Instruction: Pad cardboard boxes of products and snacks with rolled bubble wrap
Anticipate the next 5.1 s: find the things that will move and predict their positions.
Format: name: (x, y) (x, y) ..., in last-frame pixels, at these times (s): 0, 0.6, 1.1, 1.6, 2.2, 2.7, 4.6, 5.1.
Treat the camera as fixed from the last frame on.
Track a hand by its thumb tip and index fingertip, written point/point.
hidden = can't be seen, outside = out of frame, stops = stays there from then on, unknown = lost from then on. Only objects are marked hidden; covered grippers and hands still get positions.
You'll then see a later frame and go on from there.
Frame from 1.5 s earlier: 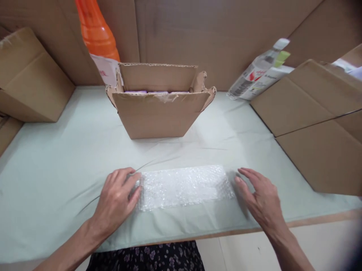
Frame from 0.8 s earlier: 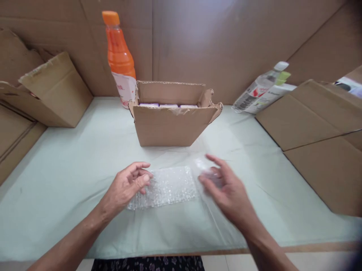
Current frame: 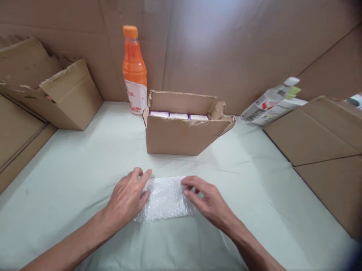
cardboard box of purple-and-white packs: (182, 126) (180, 145) (176, 150) (176, 150) (176, 150) (176, 150) (288, 138) (287, 138)
bubble wrap sheet: (166, 198) (167, 197) (162, 204) (198, 127) (176, 140) (172, 141) hidden hidden
left hand: (142, 190)/(149, 177) (144, 165)/(140, 161) (145, 194)/(142, 195) (139, 135)/(135, 133) (159, 126)/(155, 127) unknown
right hand: (188, 189)/(183, 185) (202, 167)/(204, 165) (182, 195)/(187, 196) (230, 144)/(244, 120) (196, 130)/(203, 135) (215, 175)/(216, 156) (279, 175)/(292, 166) (279, 176)/(294, 167)

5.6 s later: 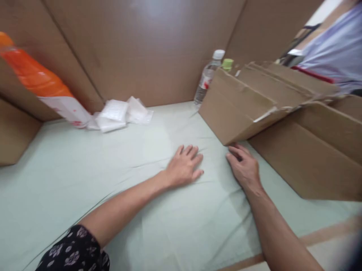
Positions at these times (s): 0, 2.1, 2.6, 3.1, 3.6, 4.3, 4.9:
cardboard box of red snack bags: (14, 132) (120, 150) (125, 160) (115, 152) (94, 152) (88, 131) (88, 131)
bubble wrap sheet: hidden hidden hidden (116, 76) (161, 157) (158, 150) (114, 203)
left hand: (200, 173)/(202, 156) (73, 183)/(78, 178) (75, 188)/(79, 195) (73, 185)/(78, 187) (72, 184)/(68, 174) (77, 200)/(81, 185) (73, 215)/(88, 191)
right hand: (225, 153)/(224, 148) (140, 143)/(142, 147) (133, 99)/(128, 97) (127, 90)/(129, 90) (166, 160)/(170, 151) (164, 159)/(163, 154) (156, 194)/(157, 185)

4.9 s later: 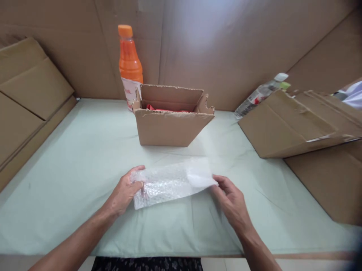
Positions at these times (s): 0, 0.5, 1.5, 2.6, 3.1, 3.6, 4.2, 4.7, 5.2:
cardboard box of red snack bags: (171, 118) (171, 118) (171, 118) (178, 125) (177, 111) stops
bubble wrap sheet: (173, 182) (161, 187) (177, 189) (177, 189) (179, 188) (181, 208) (170, 175) (171, 173) (169, 175)
left hand: (147, 181)/(145, 167) (140, 184)/(140, 169) (143, 163)/(143, 150) (153, 144)/(149, 132) (142, 171)/(140, 160) (159, 146)/(163, 137) (159, 193)/(162, 172) (161, 193)/(164, 174) (160, 192)/(165, 180)
right hand: (213, 185)/(210, 178) (185, 189)/(182, 178) (203, 161)/(203, 149) (193, 145)/(194, 139) (213, 168)/(212, 161) (206, 234)/(199, 208) (194, 194)/(188, 181) (184, 200)/(176, 198) (180, 202)/(175, 195)

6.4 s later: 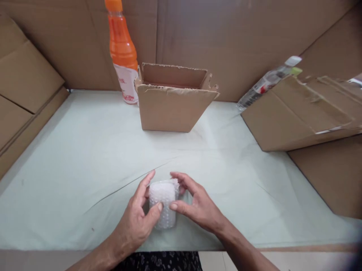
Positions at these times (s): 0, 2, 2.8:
cardboard box of red snack bags: (174, 100) (149, 152) outside
bubble wrap sheet: (163, 202) (154, 165) hidden
left hand: (159, 200)/(148, 171) (124, 178)/(116, 167) (258, 192)/(259, 168)
right hand: (170, 199)/(171, 179) (213, 172)/(215, 153) (332, 256)/(351, 257)

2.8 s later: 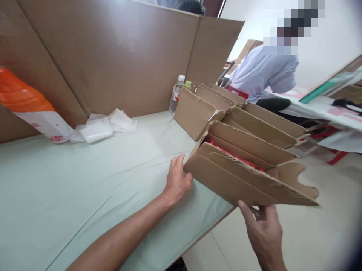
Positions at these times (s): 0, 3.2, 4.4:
cardboard box of red snack bags: (246, 167) hidden (198, 153)
cardboard box with white product carton: hidden outside (55, 158)
left hand: (189, 176)/(186, 156) outside (54, 197)/(42, 193)
right hand: (237, 198)/(248, 190) (69, 249)/(58, 209) unknown

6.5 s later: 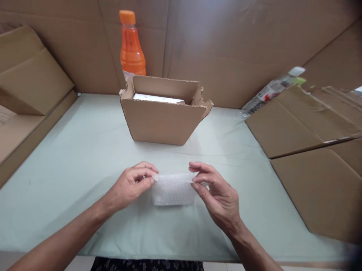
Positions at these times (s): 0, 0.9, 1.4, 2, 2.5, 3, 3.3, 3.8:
bubble wrap sheet: (173, 189) (145, 201) (139, 204) (137, 227) (129, 250) (131, 235) (138, 221) (143, 200)
left hand: (153, 176)/(156, 182) (149, 214)/(151, 218) (139, 222)/(148, 218) (117, 236)/(135, 233) (117, 263)/(133, 237) (126, 232)/(130, 209) (129, 236)/(137, 218) (133, 220)/(142, 203)
right hand: (196, 183)/(194, 185) (165, 161)/(161, 163) (164, 166)/(158, 159) (190, 233)/(167, 225) (164, 243)/(160, 246) (154, 246)/(147, 239) (157, 230)/(151, 224) (160, 222)/(154, 210)

